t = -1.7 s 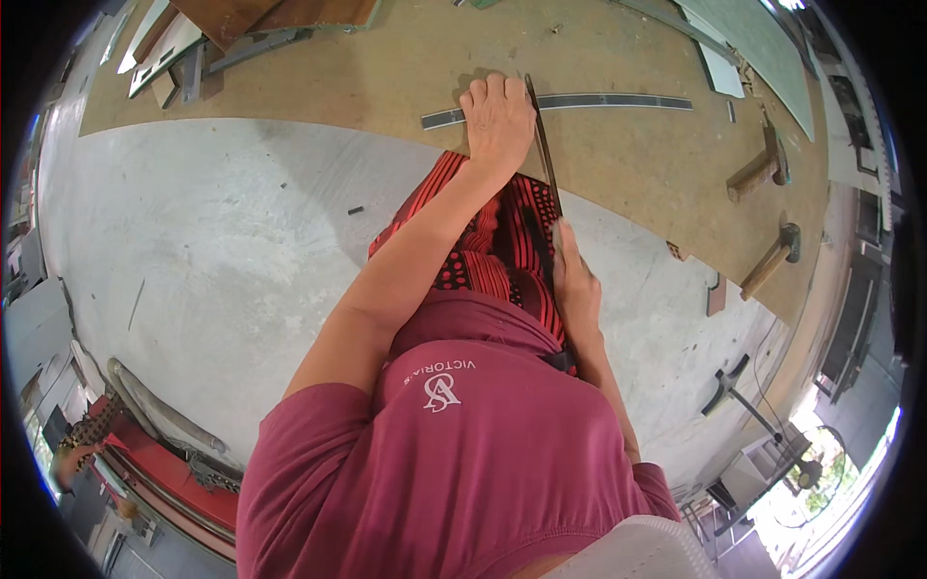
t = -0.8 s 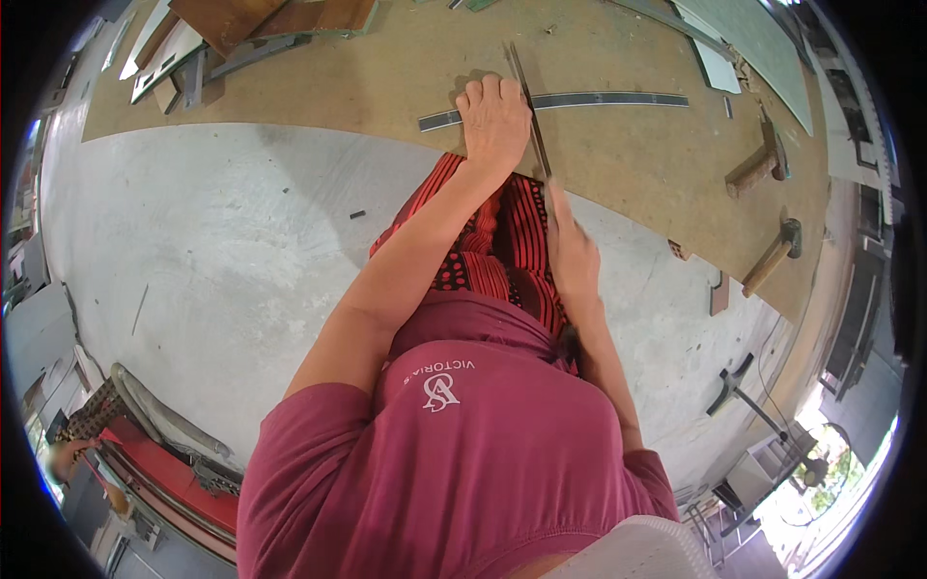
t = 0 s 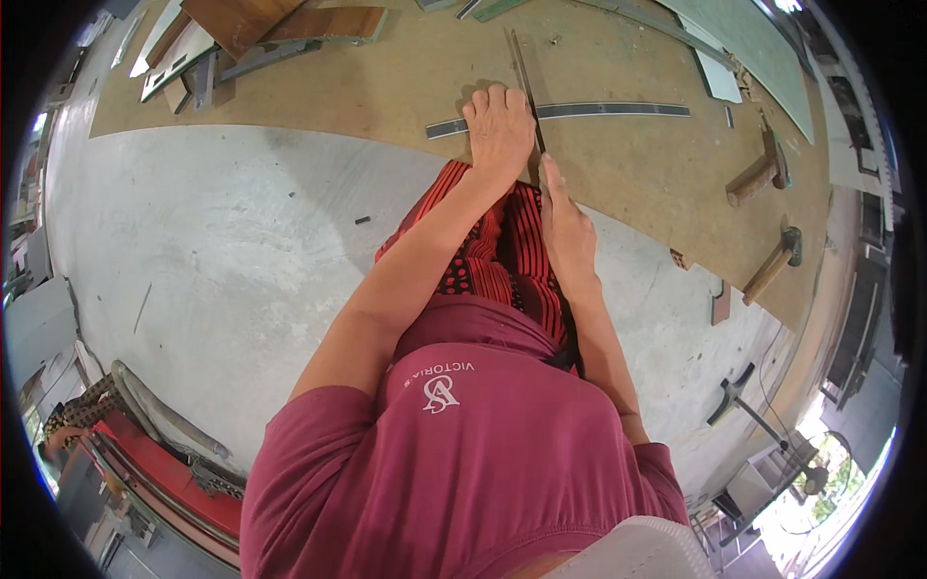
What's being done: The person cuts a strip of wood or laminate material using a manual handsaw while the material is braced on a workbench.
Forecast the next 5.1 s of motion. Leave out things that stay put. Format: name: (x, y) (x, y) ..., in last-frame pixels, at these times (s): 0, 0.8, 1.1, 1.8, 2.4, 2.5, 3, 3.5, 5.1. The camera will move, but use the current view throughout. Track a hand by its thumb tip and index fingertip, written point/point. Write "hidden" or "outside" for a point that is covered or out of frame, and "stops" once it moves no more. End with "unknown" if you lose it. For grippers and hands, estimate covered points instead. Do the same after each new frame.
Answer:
thin-bladed handsaw: (536, 119) (546, 164) (537, 129) (579, 159) (570, 163) (568, 156) (567, 174) (570, 162) (567, 128)
left hand: (524, 108)/(518, 102) (522, 107)/(517, 101) (522, 107)/(517, 101) (531, 102)/(526, 95) (555, 112)/(548, 105) stops
right hand: (546, 197)/(549, 160) (556, 252)/(564, 216) (550, 218)/(553, 181) (576, 243)/(590, 208) (569, 253)/(580, 219) (564, 245)/(577, 209) (564, 264)/(576, 228) (563, 250)/(575, 213) (567, 215)/(579, 176)

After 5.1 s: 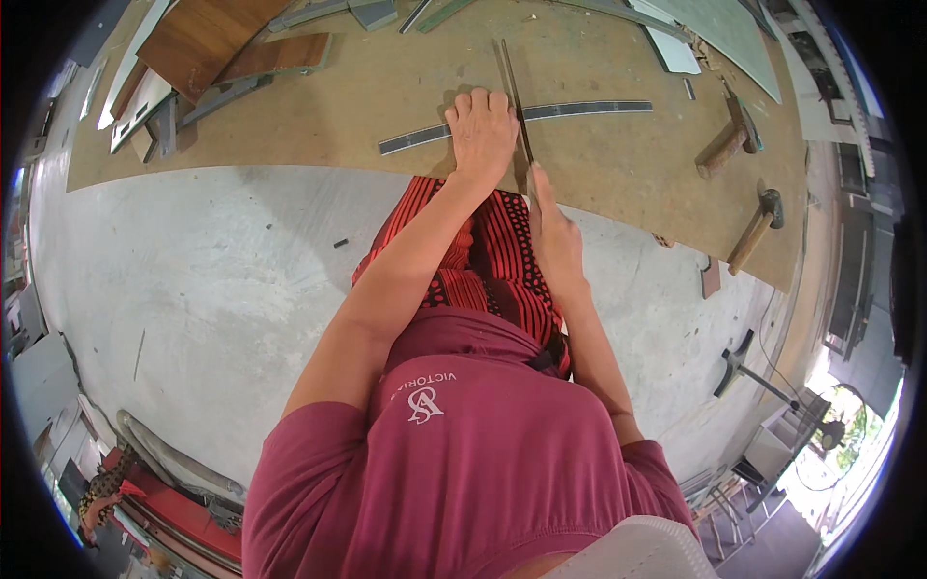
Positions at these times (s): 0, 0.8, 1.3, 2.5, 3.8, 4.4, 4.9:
thin-bladed handsaw: (523, 127) (524, 154) (519, 126) (518, 132) (485, 147) (481, 128) (482, 115)
long dark gray laminate strip: (519, 114) (517, 116) (517, 116) (522, 114) (449, 103) stops
left hand: (509, 113)/(501, 105) (506, 114)/(499, 107) (505, 114)/(499, 107) (503, 113)/(497, 106) (462, 99)/(457, 90) unknown
right hand: (534, 215)/(541, 174) (534, 241)/(541, 200) (530, 210)/(535, 168) (529, 218)/(532, 175) (505, 237)/(508, 200) (494, 215)/(499, 176) (494, 199)/(499, 158)

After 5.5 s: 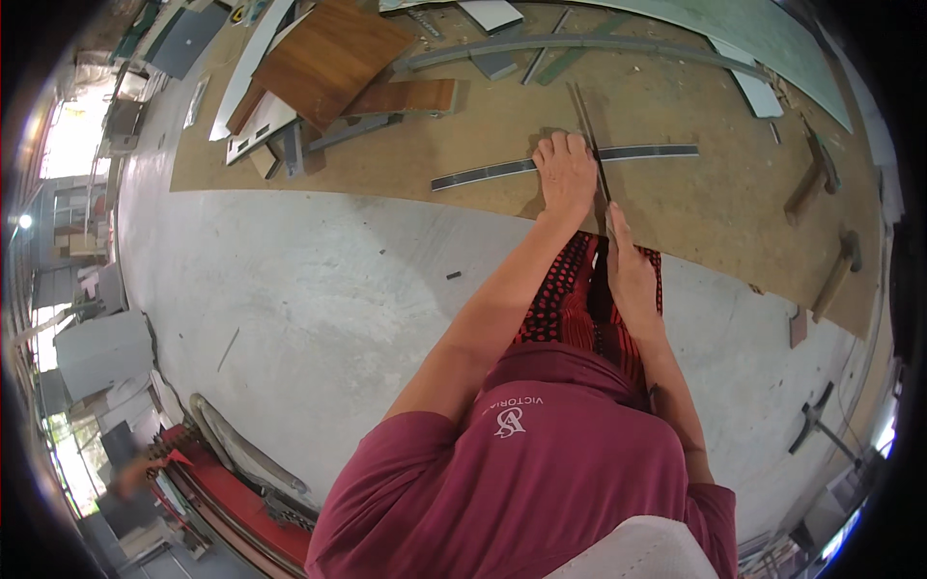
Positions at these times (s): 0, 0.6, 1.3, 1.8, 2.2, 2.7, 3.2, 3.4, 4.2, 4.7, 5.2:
thin-bladed handsaw: (600, 166) (602, 174) (606, 205) (607, 203) (603, 170) (603, 166) (646, 249) (662, 239) (634, 213) (648, 216) (633, 214)
left hand: (585, 152)/(579, 145) (586, 151)/(579, 144) (583, 149)/(577, 142) (584, 149)/(577, 142) (587, 151)/(580, 143) (587, 150)/(581, 143) (585, 150)/(579, 143) (585, 152)/(580, 145) (613, 154)/(610, 147) (579, 141)/(575, 130) (617, 156)/(613, 147)
right hand: (614, 245)/(618, 207) (618, 258)/(620, 218) (617, 290)/(622, 253) (620, 284)/(626, 248) (617, 248)/(621, 209) (618, 246)/(620, 207) (647, 329)/(655, 295) (656, 326)/(670, 291) (637, 301)/(647, 266) (641, 302)/(656, 269) (634, 297)/(643, 266)

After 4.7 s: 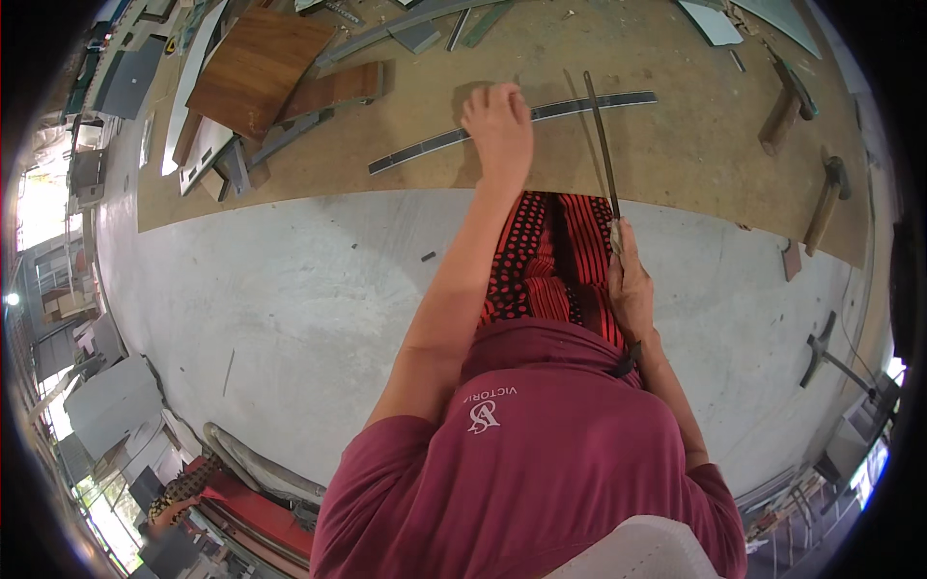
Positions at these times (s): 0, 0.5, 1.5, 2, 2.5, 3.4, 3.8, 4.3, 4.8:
thin-bladed handsaw: (607, 165) (589, 166) (584, 135) (580, 130) (581, 135) (578, 132) (580, 159) (586, 164) (590, 165)
left hand: (517, 100)/(510, 89) (563, 108)/(556, 100) (566, 111)/(557, 99) (563, 107)/(554, 97) (562, 106)/(554, 94) (562, 108)/(554, 97) (554, 108)/(546, 98) (561, 107)/(553, 98) (562, 103)/(556, 95)
right hand: (614, 258)/(624, 220) (606, 254)/(609, 219) (612, 224)/(609, 183) (610, 217)/(606, 176) (607, 217)/(603, 177) (604, 214)/(602, 173) (602, 235)/(595, 199) (602, 251)/(604, 212) (603, 250)/(605, 210)

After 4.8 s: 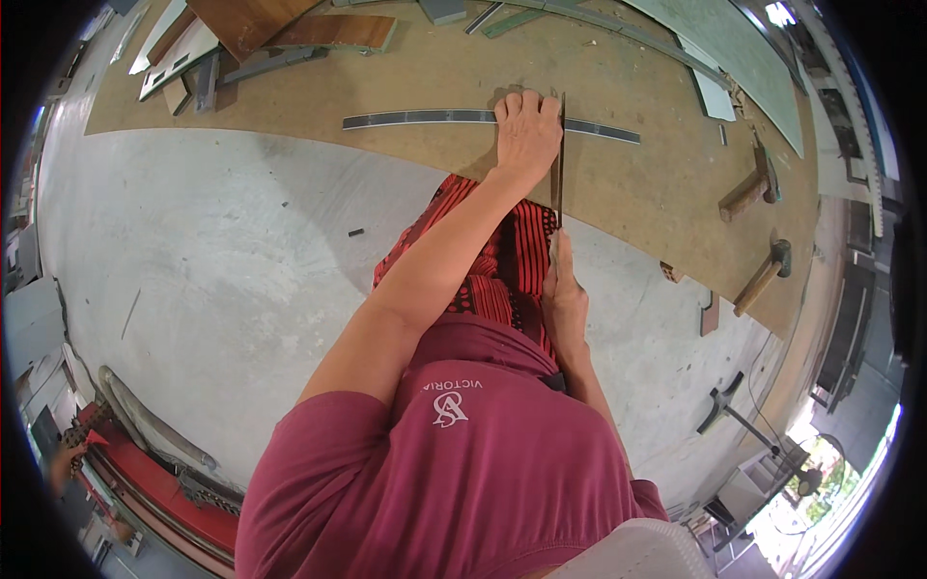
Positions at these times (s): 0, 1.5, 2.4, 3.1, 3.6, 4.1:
thin-bladed handsaw: (561, 182) (590, 186) (593, 161) (599, 155) (595, 172) (591, 208)
left hand: (553, 119)/(551, 109) (585, 127)/(584, 116) stops
right hand: (550, 264)/(563, 227) (575, 268)/(593, 236) (586, 238)/(600, 203) (591, 233)/(604, 199) (587, 256)/(601, 221) (582, 291)/(597, 262)

